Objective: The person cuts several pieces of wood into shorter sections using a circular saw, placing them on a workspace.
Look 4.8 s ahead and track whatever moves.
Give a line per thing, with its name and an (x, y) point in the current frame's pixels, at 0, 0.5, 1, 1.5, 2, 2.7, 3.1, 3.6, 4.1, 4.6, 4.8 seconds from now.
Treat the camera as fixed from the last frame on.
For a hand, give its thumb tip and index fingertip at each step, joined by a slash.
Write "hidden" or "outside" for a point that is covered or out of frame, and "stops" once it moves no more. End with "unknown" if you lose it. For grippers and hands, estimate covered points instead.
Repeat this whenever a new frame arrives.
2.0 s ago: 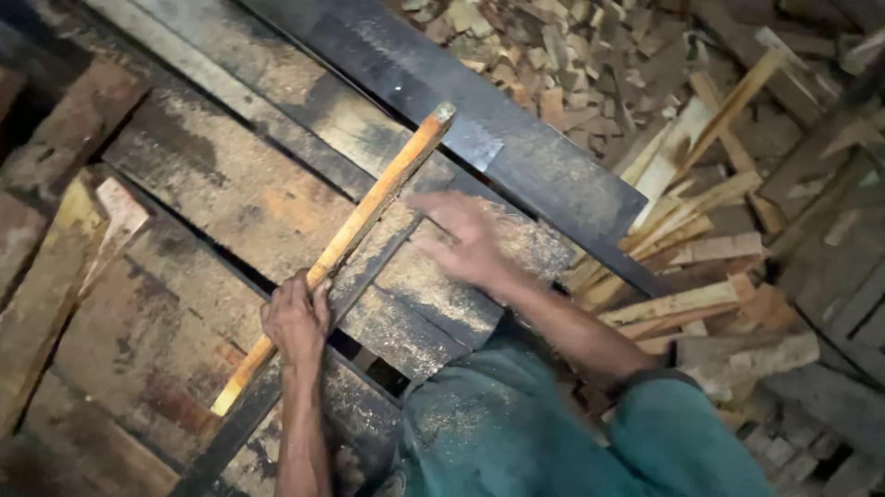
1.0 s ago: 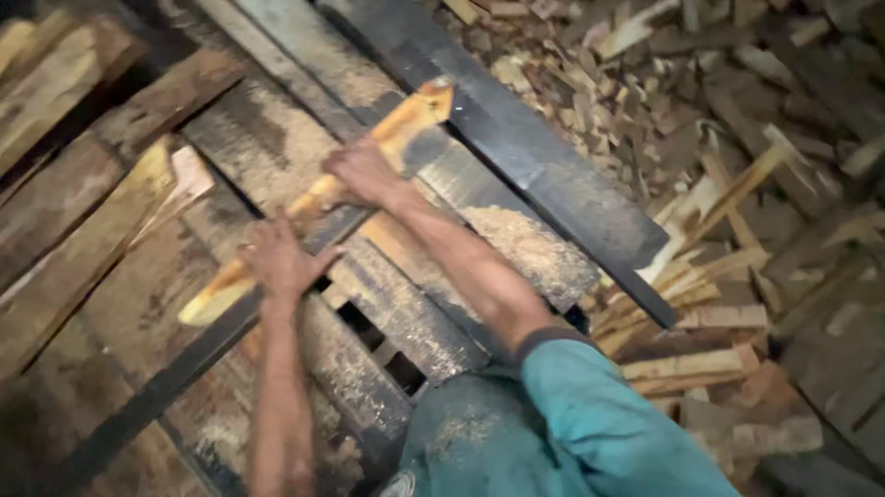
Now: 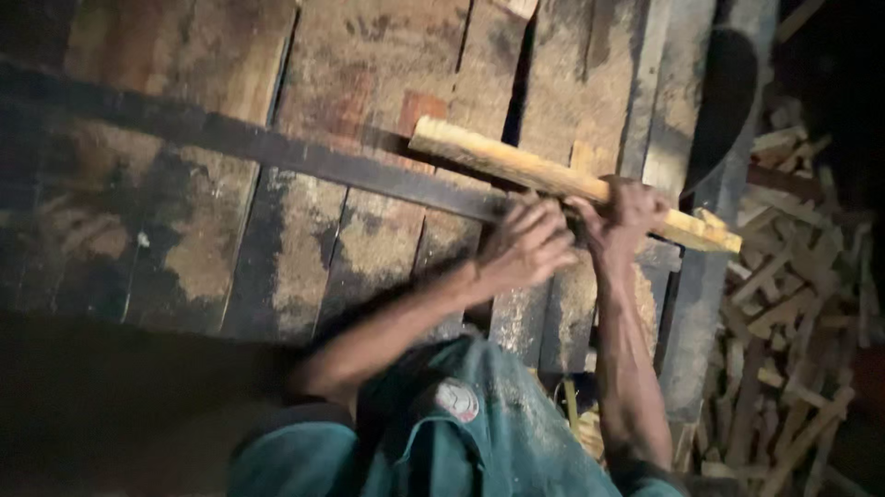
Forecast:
long yellow wooden slat: (571, 184) (553, 179) (551, 145) (576, 155) hidden hidden hidden hidden hidden hidden hidden
tapered yellow wooden board: outside outside outside outside outside outside (483, 127) (563, 206) (595, 193) stops
sliding wooden saw table with metal fence: (387, 124) (387, 124) (402, 104) (431, 86) (382, 91) (382, 91) (382, 91) (382, 91) (419, 67) (411, 96) (410, 91)
left hand: (577, 254)/(574, 233) (496, 200)/(511, 149) (495, 192)/(503, 119) (534, 210)/(544, 129) outside (405, 43)/(399, 12) (533, 192)/(539, 174) (517, 247)/(547, 184) (536, 217)/(561, 160) (534, 232)/(551, 169) (539, 229)/(557, 168)
right hand: (566, 197)/(603, 180) (540, 193)/(569, 171) (562, 157)/(588, 132) (575, 167)/(597, 145) (815, 302)/(858, 334) (634, 331)/(641, 340) (591, 205)/(615, 181) (562, 215)/(582, 200) (605, 204)/(621, 192) (604, 200)/(613, 191) (596, 205)/(617, 191)

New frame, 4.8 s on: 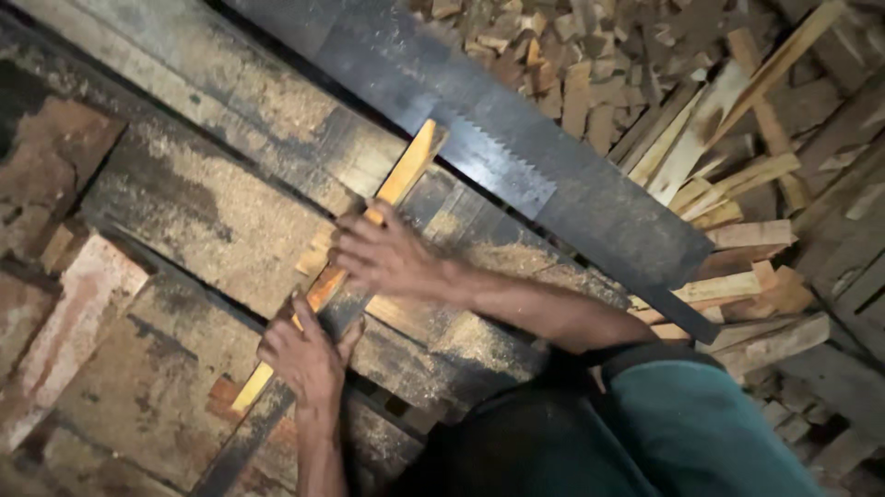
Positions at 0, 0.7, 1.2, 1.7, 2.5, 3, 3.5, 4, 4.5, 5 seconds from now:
tapered yellow wooden board: (336, 269) (319, 301) (422, 235) (354, 227) (344, 222) (352, 230) (353, 232) (366, 221) (348, 207) (315, 266)
sliding wooden saw table with metal fence: (187, 387) (189, 426) (207, 424) (207, 424) (207, 424) (207, 424) (207, 424) (223, 385) (202, 367) (180, 439)
left hand: (364, 320)/(295, 292) (351, 352)/(296, 335) (351, 346)/(319, 332) (217, 474)/outside (345, 316)/(289, 317) (361, 305)/(278, 298) (370, 305)/(283, 300) (371, 295)/(299, 273) (360, 291)/(288, 261) (286, 351)/(264, 334)
right hand: (347, 279)/(337, 253) (346, 357)/(340, 325) (336, 432)/(314, 354) (315, 310)/(305, 275) (315, 292)/(304, 255) (305, 310)/(298, 277) (305, 316)/(295, 287) (320, 294)/(299, 269) (308, 292)/(292, 257) (240, 392)/(212, 352)

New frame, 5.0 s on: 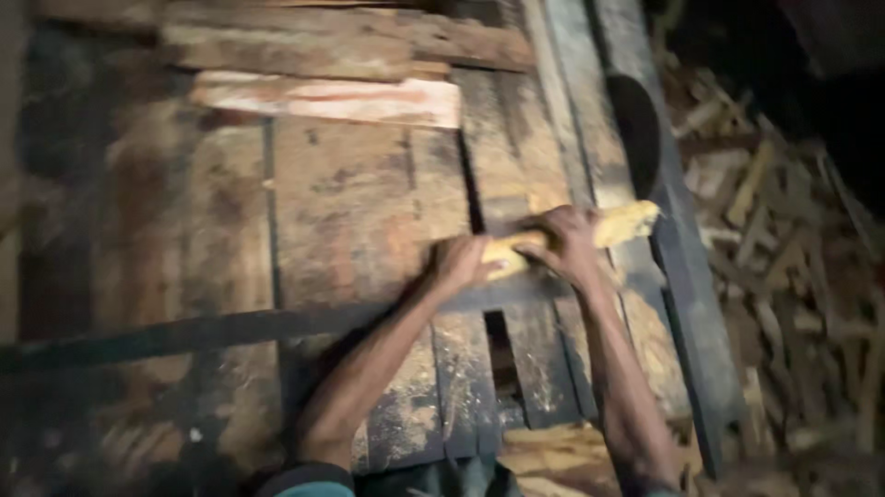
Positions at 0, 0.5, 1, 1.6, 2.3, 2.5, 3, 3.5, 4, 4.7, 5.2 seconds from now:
rough brown wooden board: (288, 52) (288, 52) (331, 173) (535, 283) (540, 230) (537, 195) (585, 294) (584, 259) (575, 269) (566, 254) (539, 209)
sliding wooden saw table with metal fence: (353, 255) (308, 235) (369, 249) (382, 279) (404, 228) (399, 201) (374, 288) (374, 288) (374, 288) (414, 259) (424, 236)
left hand: (500, 266)/(483, 249) (347, 103)/(321, 44) (349, 179)/(337, 142) (551, 333)/(542, 271) (552, 282)/(555, 220) (553, 260)/(558, 190) (580, 308)/(573, 288) (601, 333)/(593, 320) (557, 316)/(540, 262) (559, 302)/(546, 247) (557, 252)/(538, 202)
right hand: (520, 246)/(537, 213) (462, 286)/(469, 275) (457, 265)/(462, 254) (556, 293)/(568, 272) (568, 244)/(576, 224) (568, 211)/(572, 199) (677, 320)/(687, 304) (572, 274)/(594, 251) (552, 285)/(567, 261) (560, 269)/(572, 243) (555, 215)/(558, 198)

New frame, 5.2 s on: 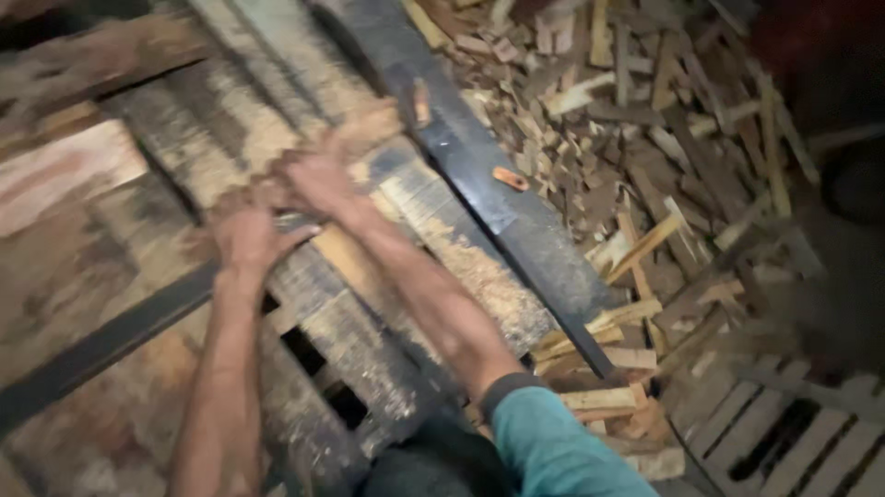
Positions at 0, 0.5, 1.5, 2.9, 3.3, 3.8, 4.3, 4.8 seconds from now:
rough brown wooden board: (297, 177) outside hidden hidden hidden hidden hidden hidden
pale pink wooden board: (58, 174) (58, 174) (206, 268) (307, 258) (397, 164) (314, 201) (304, 207) (328, 210)
sliding wooden saw table with metal fence: (124, 276) outside outside (107, 343) (57, 314) (57, 314) (51, 323) (117, 291)
left hand: (308, 235)/(256, 185) outside (249, 298)/(195, 256) (309, 275)/(280, 266) (346, 245)/(319, 230) (331, 279)/(303, 249) (293, 270)/(261, 218) (320, 272)/(279, 212)
right hand: (280, 195)/(276, 173) (429, 333)/(450, 310) (222, 276)/(205, 233) (323, 270)/(331, 246) (369, 271)/(374, 200) (287, 219)/(308, 187) (284, 227)/(302, 204) (307, 224)/(321, 184)

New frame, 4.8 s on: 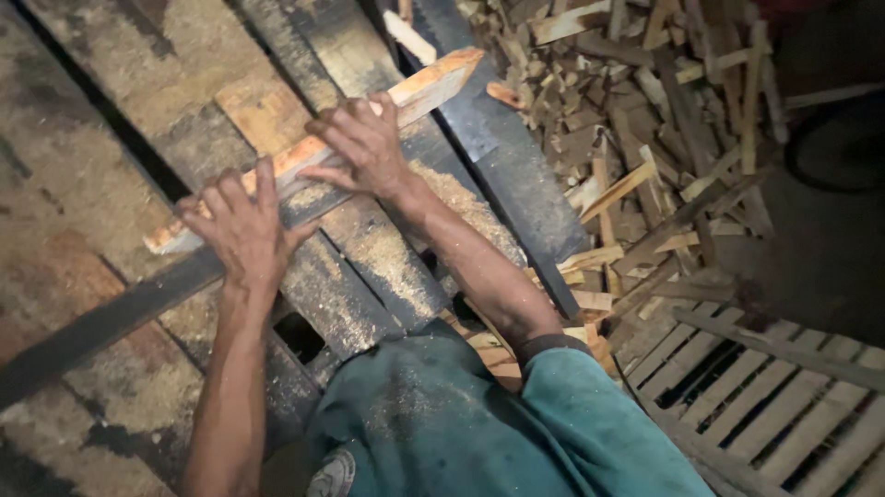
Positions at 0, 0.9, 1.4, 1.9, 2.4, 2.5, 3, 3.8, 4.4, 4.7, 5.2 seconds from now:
pale pink wooden board: (318, 155) (283, 151) (290, 159) (292, 162) (296, 165) (298, 165) (297, 168) (231, 74) outside hidden hidden
sliding wooden saw table with metal fence: (76, 262) outside outside outside outside outside outside outside outside outside outside
left hand: (314, 226)/(261, 160) (268, 185)/(222, 147) (276, 207)/(242, 163) (280, 210)/(236, 170) (273, 218)/(244, 174) (272, 214)/(242, 176) (272, 209)/(247, 176) (262, 165)/(192, 82) outside outside outside
right hand: (298, 173)/(310, 123) (262, 175)/(283, 133) (269, 183)/(289, 147) (274, 184)/(295, 149) (279, 190)/(295, 149) (280, 192)/(297, 153) (273, 198)/(279, 150) (221, 95)/(224, 50) (194, 253)/(205, 221) (190, 281)/(194, 264) (1, 281)/outside

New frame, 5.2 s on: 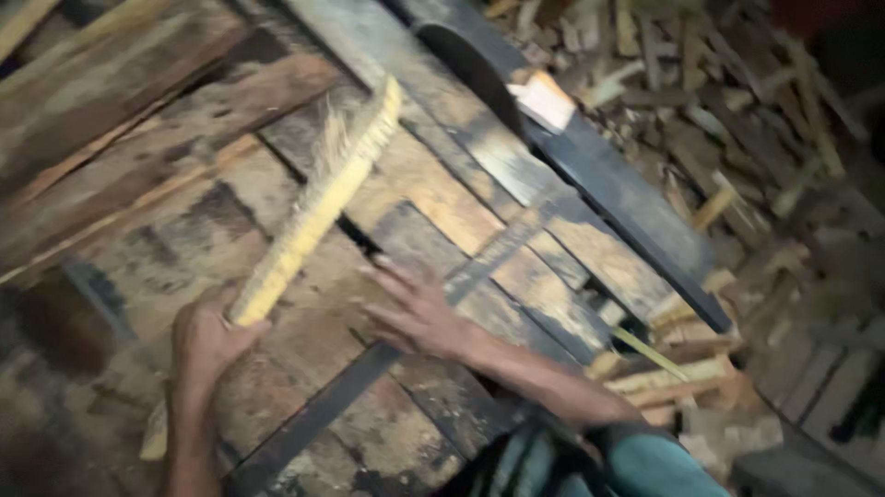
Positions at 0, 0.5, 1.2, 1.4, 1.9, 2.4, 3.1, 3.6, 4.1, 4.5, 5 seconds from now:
narrow yellow wooden plank: (283, 255) (469, 263) (444, 230) (451, 251) (518, 228) (446, 267) (453, 259) (411, 233) (468, 254) hidden hidden
reddish-brown wooden slab: (118, 97) (118, 97) (118, 97) (118, 97) (118, 97) (118, 97) (118, 97) (118, 97) (118, 97) (118, 97) (32, 176)
sliding wooden saw table with metal fence: (270, 373) (270, 373) (266, 307) (263, 334) (317, 355) (317, 355) (317, 355) (305, 310) (309, 369) (252, 371) (252, 371)
left hand: (266, 322)/(245, 284) (441, 288)/(424, 273) (430, 285)/(382, 242) (428, 278)/(395, 268) (496, 264)/(465, 259) (465, 312)/(412, 300) (459, 310)/(402, 288) (418, 298)/(355, 276) (452, 349)/(399, 295) (112, 177)/(32, 141) (118, 229)/(36, 176)
right hand: (363, 336)/(356, 301) (461, 272)/(454, 243) (426, 238)/(419, 209) (444, 255)/(439, 224) (567, 246)/(534, 211) (437, 287)/(433, 256) (437, 283)/(436, 251) (410, 247)/(409, 212) (481, 259)/(475, 228) (618, 238)/(635, 218) (541, 280)/(547, 265)

